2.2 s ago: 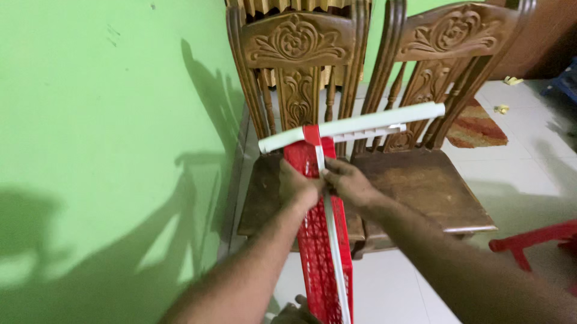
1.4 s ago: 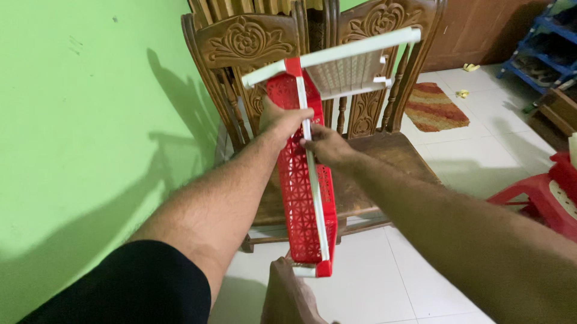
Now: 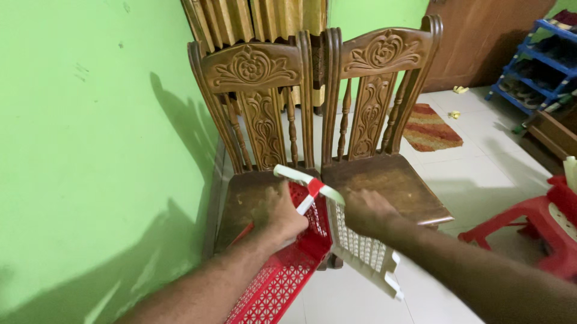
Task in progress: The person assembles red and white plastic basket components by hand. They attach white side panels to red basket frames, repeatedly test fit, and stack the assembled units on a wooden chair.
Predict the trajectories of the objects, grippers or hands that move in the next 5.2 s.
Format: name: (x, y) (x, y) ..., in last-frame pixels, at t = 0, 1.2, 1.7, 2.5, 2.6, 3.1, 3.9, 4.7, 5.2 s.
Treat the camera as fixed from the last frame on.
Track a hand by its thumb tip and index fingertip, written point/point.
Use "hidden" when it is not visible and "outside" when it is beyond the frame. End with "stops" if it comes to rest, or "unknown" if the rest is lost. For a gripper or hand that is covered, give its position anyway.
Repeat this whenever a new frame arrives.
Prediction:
red plastic basket with short white legs: (281, 261) (281, 239) (280, 234) (284, 176) (288, 178) (294, 179) (292, 176) (294, 169) (293, 171)
large white lattice side panel: (361, 241) (328, 199) (332, 192) (367, 192) (370, 194) (370, 201) (369, 203) (373, 199) (370, 203)
left hand: (298, 227)/(284, 191) (303, 175)/(298, 178) (307, 185)/(303, 172) (334, 169)/(343, 141) (331, 175)/(337, 145) (334, 178)/(335, 150) (333, 171)/(350, 153) (334, 170)/(348, 148) (333, 168)/(347, 145)
right hand: (351, 205)/(352, 207) (339, 217)/(336, 190) (339, 199)/(340, 183) (370, 184)/(373, 177) (374, 185)/(378, 180) (371, 188)/(377, 182) (376, 183)/(377, 176) (383, 185)/(381, 177) (384, 193)/(384, 190)

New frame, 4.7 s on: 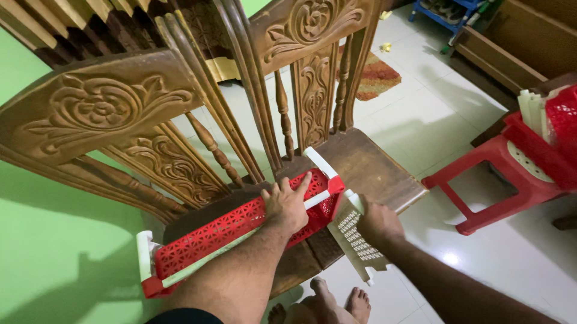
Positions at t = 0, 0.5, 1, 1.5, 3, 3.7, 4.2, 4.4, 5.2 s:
red plastic basket with short white legs: (239, 229) (239, 230) (240, 230) (255, 224) (283, 156) (319, 175) (337, 180) (332, 176) (336, 175)
large white lattice side panel: (359, 238) (355, 238) (373, 210) (411, 166) (480, 64) outside (464, 37) (457, 43) (467, 78)
left hand: (298, 216)/(307, 173) (296, 212)/(305, 170) (289, 210)/(291, 163) (270, 166)/(277, 127) (233, 105)/(213, 63) (284, 202)/(268, 185) (278, 163)/(207, 119) (308, 136)/(283, 70) (324, 148)/(312, 95)
right hand: (368, 216)/(361, 199) (370, 221)/(367, 212) (402, 196)/(419, 185) (442, 188)/(481, 195) (486, 76)/(458, 80) (448, 62)/(428, 53) (466, 77)/(443, 79) (456, 85)/(433, 85) (470, 111)/(476, 95)

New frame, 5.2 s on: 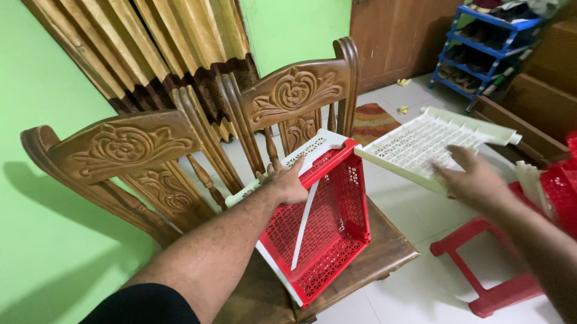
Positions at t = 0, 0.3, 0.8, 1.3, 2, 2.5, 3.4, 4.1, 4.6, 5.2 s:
red plastic basket with short white legs: (316, 223) (315, 221) (314, 223) (314, 222) (310, 222) (299, 220) (307, 220) (292, 229) stops
large white lattice side panel: (431, 147) (428, 155) (399, 202) (397, 200) (394, 192) (367, 215) (381, 215) (375, 228) (351, 237) (370, 230)
left hand: (306, 197)/(300, 152) (306, 197)/(300, 153) (302, 196)/(299, 153) (309, 194)/(298, 153) (301, 197)/(290, 153) (304, 196)/(288, 157) (302, 190)/(297, 148) (289, 209)/(287, 161) stops
right hand: (433, 174)/(443, 161) (408, 190)/(411, 170) (404, 176)/(409, 167) (406, 174)/(407, 160) (401, 177)/(412, 182) (382, 159)/(378, 170) (388, 187)/(401, 190) (383, 200)/(390, 199) (385, 202)/(386, 206) (389, 212)/(393, 216)

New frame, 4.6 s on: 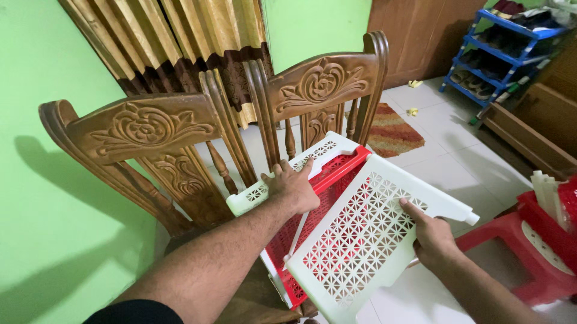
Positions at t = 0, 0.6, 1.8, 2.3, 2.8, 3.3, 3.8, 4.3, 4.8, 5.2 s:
red plastic basket with short white legs: (307, 223) (306, 224) (303, 226) (305, 227) (308, 228) (305, 229) (299, 233) (300, 217) (299, 211) (296, 213)
large white lattice side panel: (365, 236) (384, 230) (381, 221) (384, 223) (386, 228) (381, 228) (380, 224) (421, 238) (415, 281) (410, 279)
left hand: (309, 206)/(309, 158) (307, 206)/(308, 159) (301, 203)/(308, 158) (321, 201)/(319, 153) (349, 195)/(364, 146) (342, 195)/(368, 150) (341, 194)/(367, 150) (326, 176)/(343, 136) (278, 168)/(290, 143) (281, 162)/(289, 142)
right hand: (404, 203)/(402, 207) (406, 213)/(408, 217) (369, 173)/(375, 149) (370, 175)/(377, 157) (376, 174)/(389, 166) (371, 173)/(389, 173) (372, 178)/(387, 178) (428, 190)/(448, 199) (433, 238)/(455, 249) (427, 235)/(443, 242)

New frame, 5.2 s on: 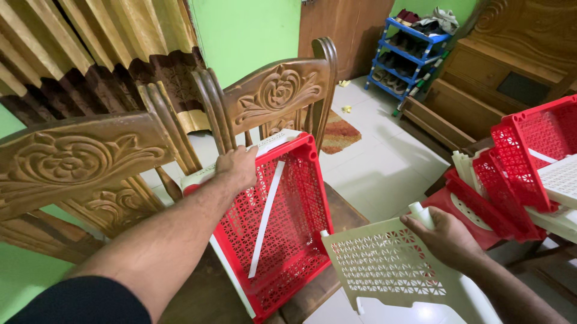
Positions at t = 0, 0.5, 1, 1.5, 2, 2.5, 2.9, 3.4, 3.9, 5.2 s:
red plastic basket with short white legs: (268, 223) (255, 216) stops
large white lattice side panel: (397, 265) (431, 245) (555, 217) outside outside outside outside outside outside hidden
left hand: (250, 174)/(254, 152) (326, 211)/(298, 192) (458, 203)/(448, 199) (522, 171)/(517, 164) outside (576, 135)/outside outside/(547, 157) outside/(544, 152) (533, 180)/(497, 179) outside
right hand: (403, 221)/(415, 224) (482, 193)/(470, 206) outside outside outside outside outside outside (573, 159)/(561, 164) (396, 196)/(385, 201)

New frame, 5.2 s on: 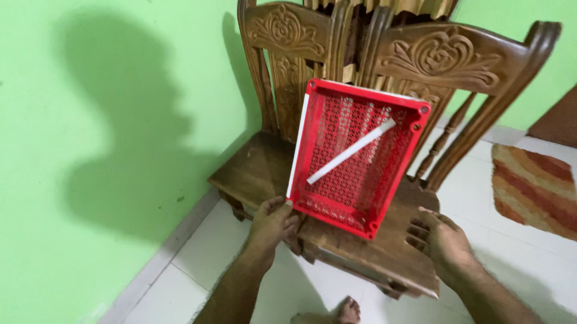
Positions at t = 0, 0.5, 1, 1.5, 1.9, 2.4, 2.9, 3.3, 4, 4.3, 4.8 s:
red plastic basket with short white legs: (353, 157) (358, 146) (362, 154) (354, 158) (360, 150) (373, 157) (386, 159) (385, 157) (392, 160) (396, 157) (404, 157)
left hand: (287, 203)/(283, 200) (311, 126)/(306, 130) (318, 78)/(314, 85) (321, 84)/(324, 90) (319, 88)/(321, 95) (341, 99)/(342, 97) (358, 101)/(356, 101) (357, 99)/(354, 101) (351, 124)/(364, 97) (351, 122)/(361, 126) (366, 124)/(374, 133)
right hand: (426, 213)/(420, 217) (423, 133)/(418, 140) (441, 104)/(445, 118) (440, 119)/(432, 125) (441, 123)/(439, 131) (416, 135)/(461, 111) (383, 111)/(401, 88) (384, 108)/(400, 89) (375, 127)/(372, 144) (374, 125)/(374, 123) (375, 124)/(371, 124)

